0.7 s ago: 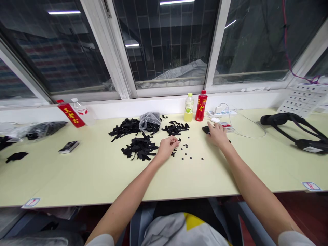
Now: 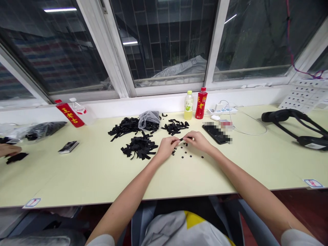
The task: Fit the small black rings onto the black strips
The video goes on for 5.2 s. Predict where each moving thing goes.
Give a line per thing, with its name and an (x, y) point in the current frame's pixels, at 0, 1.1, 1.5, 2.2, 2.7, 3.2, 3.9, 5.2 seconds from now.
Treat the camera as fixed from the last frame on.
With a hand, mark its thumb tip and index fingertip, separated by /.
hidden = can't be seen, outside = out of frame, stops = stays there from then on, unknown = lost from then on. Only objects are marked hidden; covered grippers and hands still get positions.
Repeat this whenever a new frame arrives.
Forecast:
left hand: (179, 141)/(180, 144) (183, 141)/(180, 144) (182, 142)/(178, 145) (178, 142)/(180, 144) (187, 144)/(183, 147) (186, 141)/(183, 146) (183, 137)/(180, 142) (185, 141)/(181, 147)

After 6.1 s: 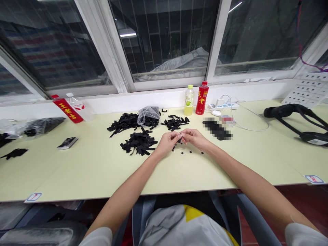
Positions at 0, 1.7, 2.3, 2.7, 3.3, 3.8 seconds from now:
black smartphone: (217, 130) (217, 130) (217, 129) (215, 128) (212, 125) (212, 125)
black fabric strip: (181, 137) hidden (169, 132) (170, 132) (170, 131) hidden
right hand: (178, 136)/(179, 136) (194, 130)/(198, 124) (196, 128)/(201, 122) (206, 130)/(215, 122) (207, 131)/(209, 118) (210, 130)/(209, 118)

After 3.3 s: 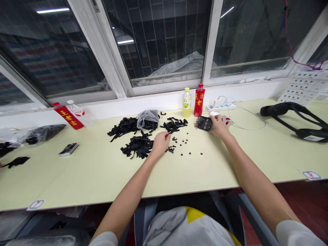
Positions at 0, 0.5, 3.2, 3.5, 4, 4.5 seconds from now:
black smartphone: (210, 126) (211, 126) (215, 131) stops
left hand: (170, 135)/(168, 140) (143, 134)/(145, 135) (161, 126)/(160, 128) (170, 139)/(171, 140) stops

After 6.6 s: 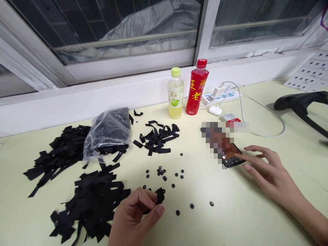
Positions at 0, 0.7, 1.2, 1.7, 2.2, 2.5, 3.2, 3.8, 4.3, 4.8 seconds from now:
black fabric strip: (160, 195) (158, 187) (153, 202) (154, 201) (164, 207) (164, 210) (163, 205) (176, 201) (175, 187) (174, 190)
left hand: (163, 200)/(146, 216) (161, 197)/(157, 207) (167, 199)/(159, 197) (165, 198)/(159, 195) (165, 199)/(161, 194) (163, 199)/(161, 198) (164, 193)/(167, 198) (172, 200)/(174, 213) (170, 184)/(166, 192) (179, 188)/(178, 199)
right hand: (244, 164)/(234, 158) (231, 170)/(224, 159) (232, 170)/(224, 159) (234, 165)/(228, 154) (229, 159)/(224, 145) (232, 153)/(230, 142) (231, 149)/(228, 136) (167, 209)/(167, 218) (175, 198)/(185, 193) (168, 203)/(175, 192)

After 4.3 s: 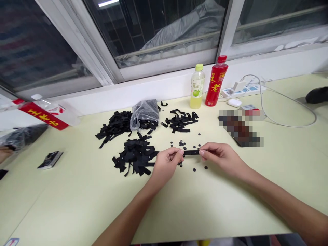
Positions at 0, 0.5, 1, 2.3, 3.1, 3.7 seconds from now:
black fabric strip: (191, 152) (190, 156) (189, 149) (191, 138) (193, 139) (189, 153)
left hand: (188, 149)/(183, 159) (194, 157)/(192, 167) (190, 146)/(183, 149) (173, 150)/(168, 151) (167, 141)/(165, 146) (185, 143)/(180, 149)
right hand: (192, 152)/(199, 159) (186, 156)/(191, 158) (177, 154)/(185, 155) (192, 138)/(193, 141) (192, 139)/(194, 141) (186, 156)/(189, 155)

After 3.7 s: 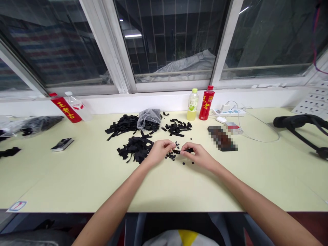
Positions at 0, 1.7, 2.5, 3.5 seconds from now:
small black ring: (175, 145) (184, 150) (183, 150) (180, 146)
left hand: (179, 144)/(175, 151) (186, 152)/(181, 161) (188, 151)/(182, 159) (182, 145)/(183, 151)
right hand: (178, 152)/(182, 154) (179, 148)/(184, 151) (181, 145)/(186, 148) (183, 147)/(184, 151)

